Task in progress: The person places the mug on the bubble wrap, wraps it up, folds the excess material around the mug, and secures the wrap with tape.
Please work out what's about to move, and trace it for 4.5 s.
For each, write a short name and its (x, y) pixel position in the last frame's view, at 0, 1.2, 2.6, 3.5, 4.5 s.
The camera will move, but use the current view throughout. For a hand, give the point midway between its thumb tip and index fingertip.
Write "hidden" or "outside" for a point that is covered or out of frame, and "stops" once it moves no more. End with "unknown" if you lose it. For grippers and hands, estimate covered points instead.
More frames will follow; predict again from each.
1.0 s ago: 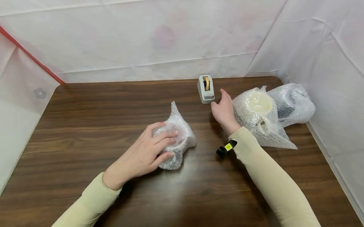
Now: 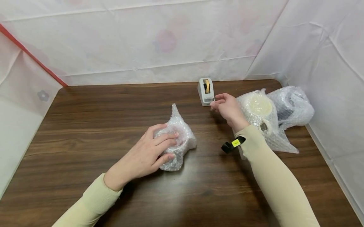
piece of clear tape: (212, 103) (209, 109) (179, 125) (175, 136) (177, 135)
right hand: (209, 100) (206, 107) (174, 127) (172, 140) (176, 143)

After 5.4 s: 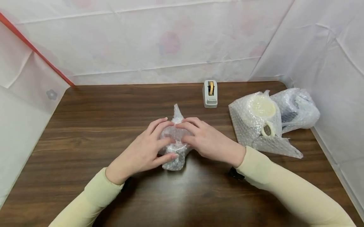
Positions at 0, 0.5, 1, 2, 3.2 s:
right hand: (181, 143) (176, 142) (183, 142) (260, 145) (253, 139)

